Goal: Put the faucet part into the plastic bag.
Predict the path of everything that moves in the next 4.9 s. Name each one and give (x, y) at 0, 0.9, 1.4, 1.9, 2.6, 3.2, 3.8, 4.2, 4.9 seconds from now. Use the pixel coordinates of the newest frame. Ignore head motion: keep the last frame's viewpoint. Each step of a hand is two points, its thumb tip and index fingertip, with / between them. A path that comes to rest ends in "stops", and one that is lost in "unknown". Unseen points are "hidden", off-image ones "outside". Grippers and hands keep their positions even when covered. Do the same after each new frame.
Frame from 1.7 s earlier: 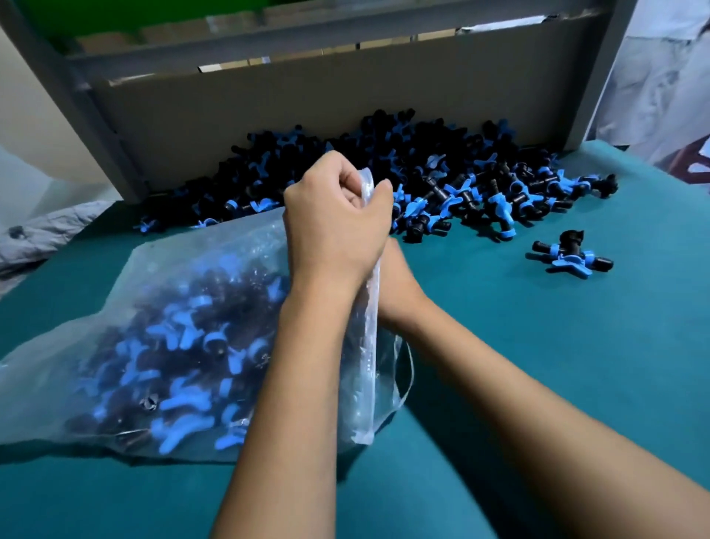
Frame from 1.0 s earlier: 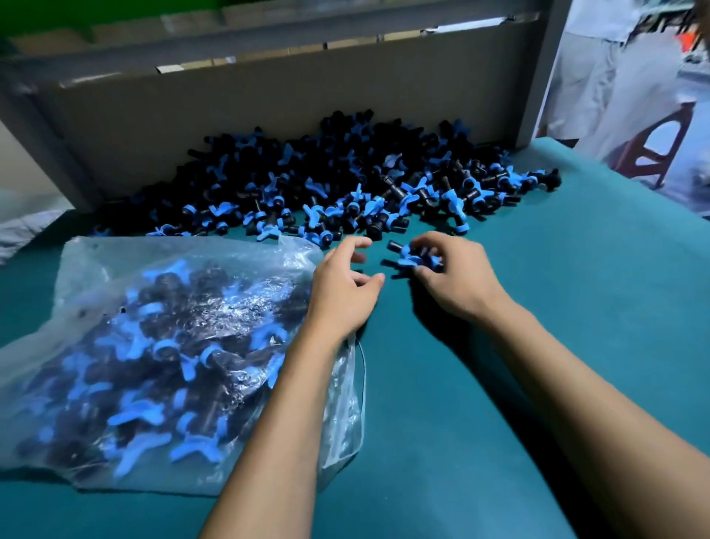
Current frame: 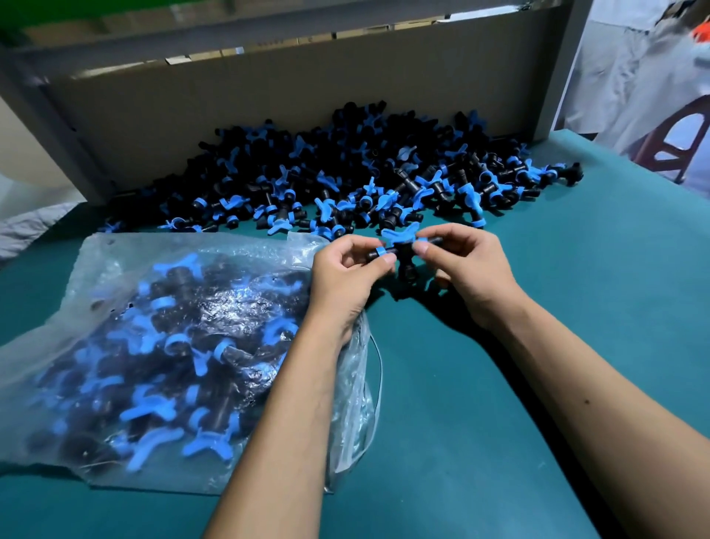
translucent plastic zip bag: (183, 358) (181, 357) (168, 352) (170, 362) (182, 360) stops
black and blue faucet part: (403, 247) (416, 220) hidden hidden hidden hidden hidden hidden hidden
black and blue faucet part: (467, 204) (467, 204) (467, 204) (467, 204) (463, 216) (399, 249) (402, 230) (413, 222) (414, 220)
left hand: (391, 263)/(383, 249) (335, 254)/(340, 203) (306, 182)/(320, 167) (336, 173)/(335, 201) (381, 245)/(386, 251) (385, 260)/(376, 248) (376, 245)/(378, 238) (391, 232)/(386, 237) (328, 229)/(330, 204)
right hand: (415, 244)/(418, 239) (435, 229)/(420, 242) (304, 304)/(298, 302) (323, 261)/(319, 263) (456, 218)/(457, 210) (417, 255)/(417, 246) (419, 239)/(432, 236) (408, 251)/(422, 236) (438, 221)/(429, 236)

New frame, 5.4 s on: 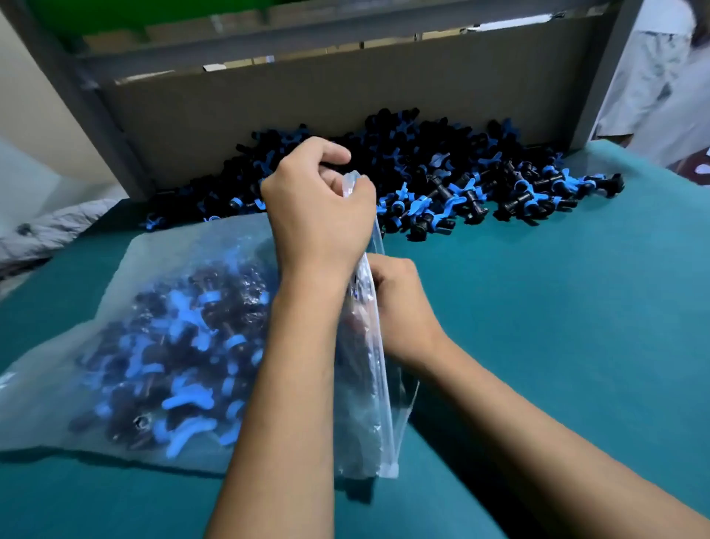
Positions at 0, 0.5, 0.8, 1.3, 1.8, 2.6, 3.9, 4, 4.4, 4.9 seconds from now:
translucent plastic zip bag: (209, 345) (208, 357) (219, 354) (219, 355) (219, 355) (219, 355) (205, 351) (207, 353) (211, 357) (217, 356)
black and blue faucet part: (427, 224) (427, 224) (429, 224) (428, 242) (425, 259) (429, 230) hidden hidden hidden hidden
black and blue faucet part: hidden hidden hidden hidden hidden hidden (411, 231) (411, 231) (417, 234) (438, 267)
left hand: (352, 176)/(352, 161) (367, 201)/(369, 217) (400, 225)/(397, 247) (413, 240)/(402, 250) (420, 262)/(409, 259) (436, 226)/(407, 236) (358, 189)/(364, 188) (356, 195)/(363, 195) (396, 232)/(395, 247) (440, 265)/(433, 256)
right hand: (338, 289)/(351, 303) (371, 250)/(364, 258) (418, 246)/(424, 217) (452, 248)/(451, 239) (437, 260)/(439, 255) (445, 246)/(448, 250) unknown

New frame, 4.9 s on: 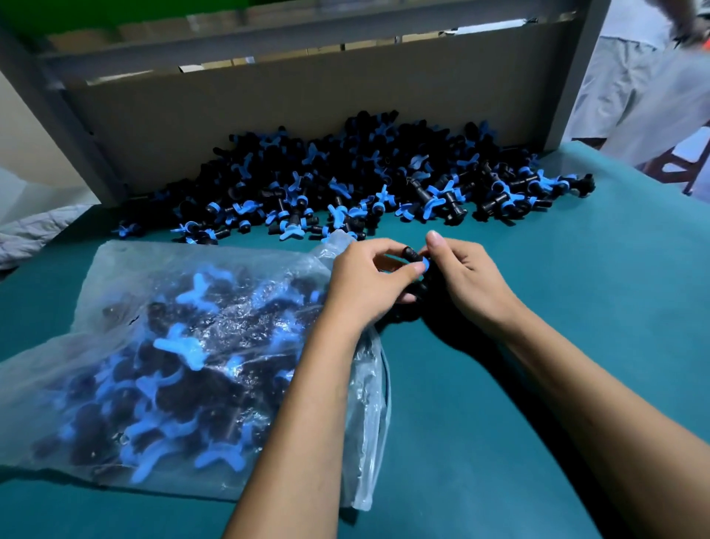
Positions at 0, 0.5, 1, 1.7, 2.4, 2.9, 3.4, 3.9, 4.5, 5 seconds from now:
translucent plastic zip bag: (192, 369) (192, 369) (192, 369) (192, 369) (195, 368) (174, 367) (174, 370) (184, 371) (184, 370) (192, 371)
black and blue faucet part: (417, 270) (410, 257) (415, 250) (400, 243) (413, 227) hidden hidden hidden hidden hidden
black and blue faucet part: hidden hidden hidden hidden hidden hidden hidden hidden (442, 239) (404, 254)
left hand: (419, 267)/(412, 258) (408, 262)/(400, 258) (399, 257)/(392, 258) (409, 244)/(395, 251) (354, 253)/(363, 233) (338, 199)/(349, 185) (333, 211)/(342, 200) (345, 277)/(357, 278) (349, 267)/(364, 264) (384, 261)/(382, 254)
right hand: (430, 234)/(424, 274) (433, 252)/(424, 249) (434, 249)/(435, 242) (408, 265)/(420, 255) (428, 253)/(425, 235) (327, 312)/(333, 316) (322, 283)/(324, 282) (343, 262)/(323, 233) (422, 247)/(430, 246) (428, 254)/(421, 246)

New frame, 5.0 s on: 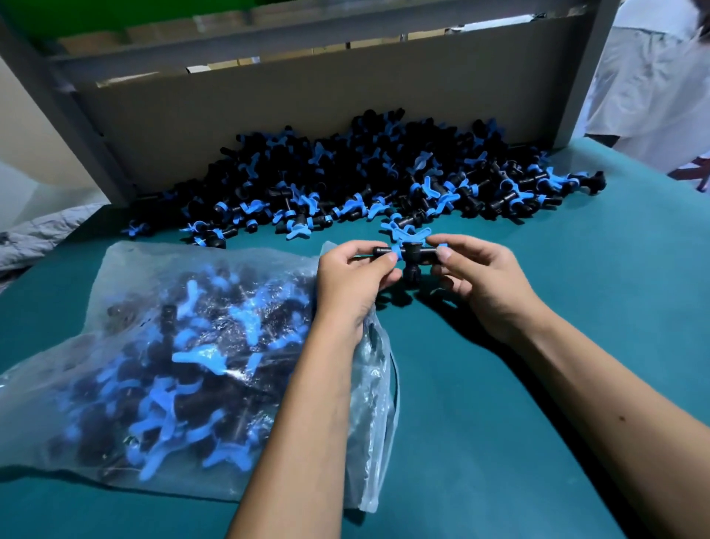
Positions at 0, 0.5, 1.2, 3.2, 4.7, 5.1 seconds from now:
black and blue faucet part: (399, 229) (399, 229) (399, 229) (399, 229) (418, 260) (423, 257)
left hand: (391, 260)/(389, 253) (409, 272)/(400, 256) (413, 244)/(395, 256) (360, 216)/(364, 207) (414, 276)/(394, 250) (410, 269)/(402, 258)
right hand: (436, 253)/(429, 244) (422, 265)/(424, 260) (415, 270)/(426, 262) (359, 260)/(351, 268) (428, 271)/(426, 256) (436, 257)/(435, 252)

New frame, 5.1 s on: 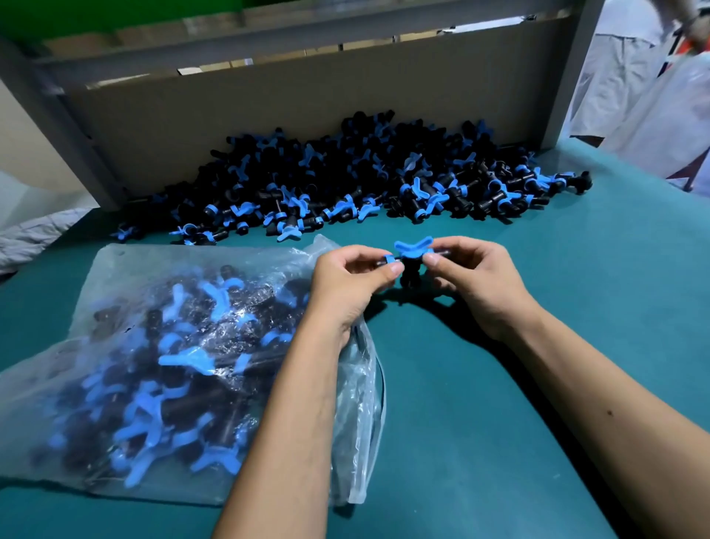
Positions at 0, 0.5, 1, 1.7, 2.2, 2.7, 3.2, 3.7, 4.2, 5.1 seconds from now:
translucent plastic zip bag: (186, 373) (186, 373) (189, 372) (180, 368) (170, 371) (185, 373) stops
black and blue faucet part: (412, 258) (402, 243) (431, 222) (363, 279) hidden hidden hidden hidden hidden hidden
black and blue faucet part: hidden hidden hidden hidden hidden hidden (406, 234) (404, 257) (414, 248) (406, 245)
left hand: (399, 270)/(391, 259) (392, 250)/(379, 258) (403, 262)/(377, 239) (334, 218)/(343, 210) (338, 198)/(344, 192) (383, 250)/(383, 255) (372, 264)/(379, 268) (395, 269)/(388, 261) (387, 264)/(380, 257) (397, 246)/(382, 259)
right hand: (424, 258)/(423, 252) (431, 247)/(442, 242) (450, 240)/(437, 243) (383, 299)/(383, 281) (319, 282)/(297, 292) (410, 246)/(405, 232) (418, 239)/(418, 236) (427, 263)/(425, 247) (442, 243)/(443, 240) (401, 274)/(419, 258)

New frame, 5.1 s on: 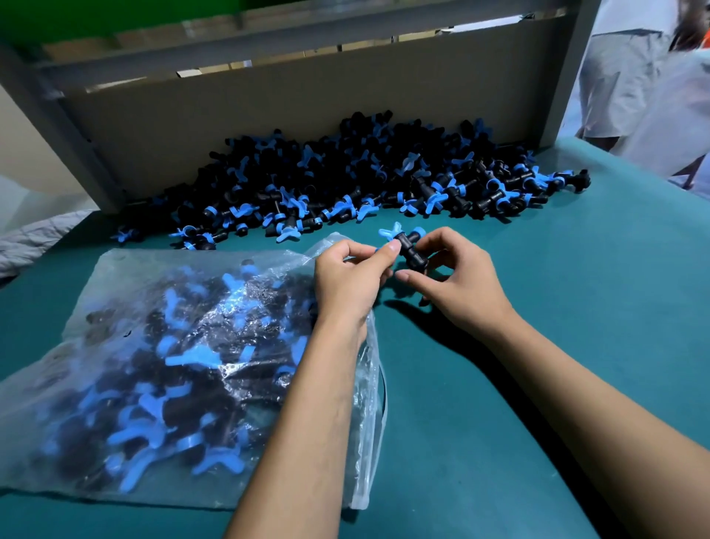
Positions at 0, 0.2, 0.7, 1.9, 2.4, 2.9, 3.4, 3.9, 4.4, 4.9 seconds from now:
black and blue faucet part: (405, 244) (409, 242) (437, 220) hidden hidden hidden hidden hidden hidden hidden
black and blue faucet part: hidden hidden hidden hidden hidden hidden (411, 239) (407, 248) (406, 244) (404, 258)
left hand: (396, 246)/(381, 258) (393, 226)/(385, 257) (340, 283)/(347, 233) (329, 218)/(337, 212) (382, 269)/(385, 264) (383, 276)/(391, 270) (375, 261)/(368, 243) (390, 248)/(377, 249) (385, 254)/(372, 247) (402, 267)/(393, 257)
right hand: (399, 274)/(418, 257) (415, 259)/(422, 253) (452, 233)/(445, 236) (327, 275)/(337, 285) (418, 233)/(416, 198) (417, 238)/(414, 207) (428, 235)/(443, 241) (426, 246)/(424, 244) (435, 240)/(433, 241) (413, 259)/(416, 255)

